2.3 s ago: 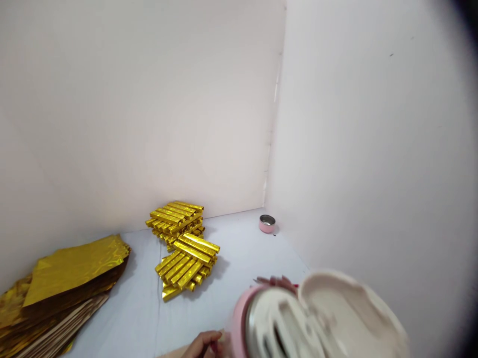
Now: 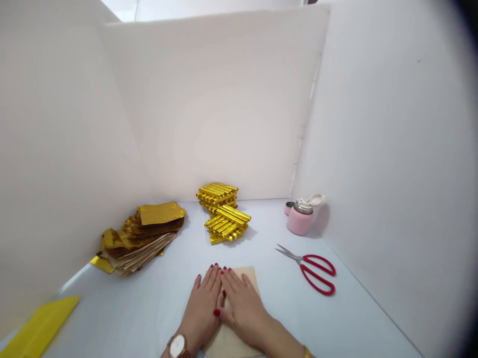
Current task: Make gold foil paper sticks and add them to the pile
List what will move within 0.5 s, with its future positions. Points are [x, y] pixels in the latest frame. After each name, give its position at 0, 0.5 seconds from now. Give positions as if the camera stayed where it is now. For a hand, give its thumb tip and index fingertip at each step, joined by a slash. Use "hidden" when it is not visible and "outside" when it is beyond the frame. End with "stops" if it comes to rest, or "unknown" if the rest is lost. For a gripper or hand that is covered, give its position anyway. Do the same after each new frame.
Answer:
right hand: [222, 301]/[222, 272] [228, 309]/[227, 278]

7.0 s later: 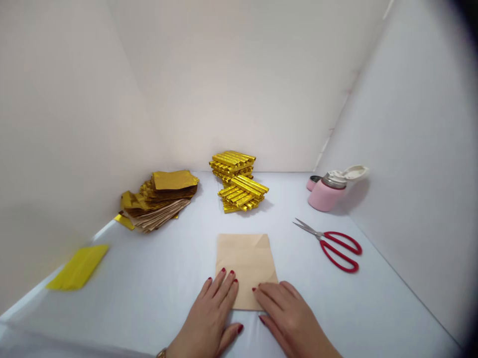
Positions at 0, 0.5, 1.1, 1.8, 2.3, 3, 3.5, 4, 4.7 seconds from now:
gold foil sheet with tan backing: [246, 270] [246, 266] [246, 264] [247, 264] [246, 264] [250, 251] stops
red-handled scissors: [327, 241] [327, 241] [327, 241] [327, 241] [327, 241] [327, 241] [327, 241] [327, 245] [326, 279]
left hand: [234, 320]/[240, 284] [250, 298]/[249, 305] [230, 289]/[232, 297] [237, 302]/[248, 291] [238, 335]/[245, 296] [241, 311]/[243, 279] [269, 312]/[274, 275] [266, 302]/[274, 274] [266, 307]/[275, 275]
right hand: [267, 307]/[256, 292] [259, 300]/[251, 304] [275, 288]/[274, 299] [277, 287]/[277, 295] [265, 330]/[257, 293] [263, 311]/[257, 278] [281, 302]/[270, 278] [325, 252]/[321, 243] [332, 286]/[314, 272]

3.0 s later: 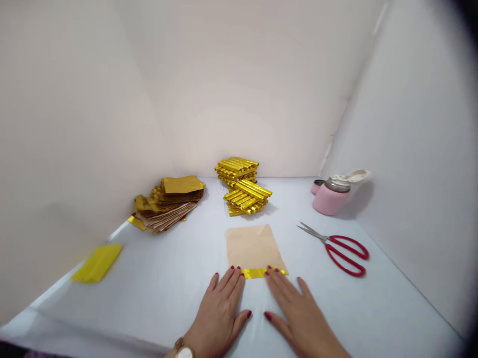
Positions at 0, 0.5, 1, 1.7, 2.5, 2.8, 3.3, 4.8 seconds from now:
red-handled scissors: [333, 245] [333, 245] [334, 249] [332, 282] [325, 279] [323, 277] [319, 273] [322, 273]
left hand: [245, 310]/[248, 278] [273, 312]/[278, 275] [270, 302]/[278, 274] [270, 306]/[278, 275] [277, 294]/[282, 280] [272, 290]/[285, 276] [278, 297]/[289, 269] unknown
right hand: [267, 311]/[261, 278] [285, 304]/[275, 278] [331, 255]/[327, 246] [338, 288]/[319, 274] [331, 285]/[309, 275] [328, 283]/[307, 273] [322, 280]/[301, 269] [320, 276]/[301, 265]

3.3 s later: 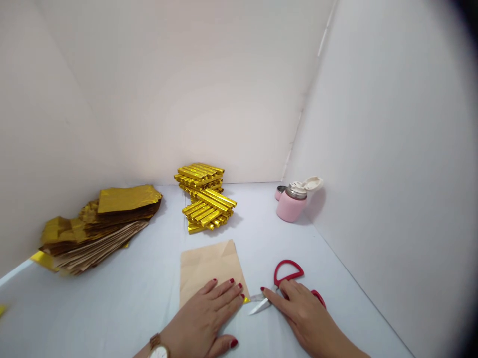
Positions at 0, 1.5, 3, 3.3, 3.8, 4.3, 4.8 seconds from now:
right hand: [285, 302]/[264, 291] [283, 297]/[264, 287] [278, 294]/[263, 284] [281, 298]/[262, 287] [283, 297]/[263, 286] [278, 300]/[260, 288] [280, 302]/[261, 289]

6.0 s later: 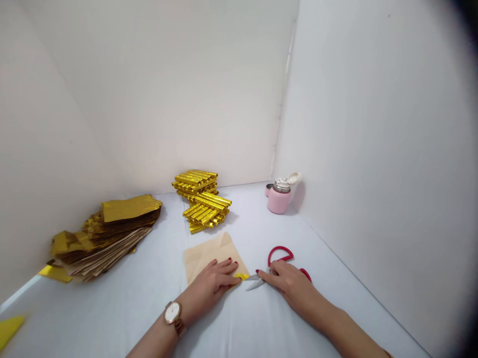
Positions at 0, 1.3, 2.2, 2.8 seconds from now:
right hand: [270, 279]/[255, 272] [278, 287]/[264, 280] [278, 290]/[263, 284] [277, 295]/[261, 287]

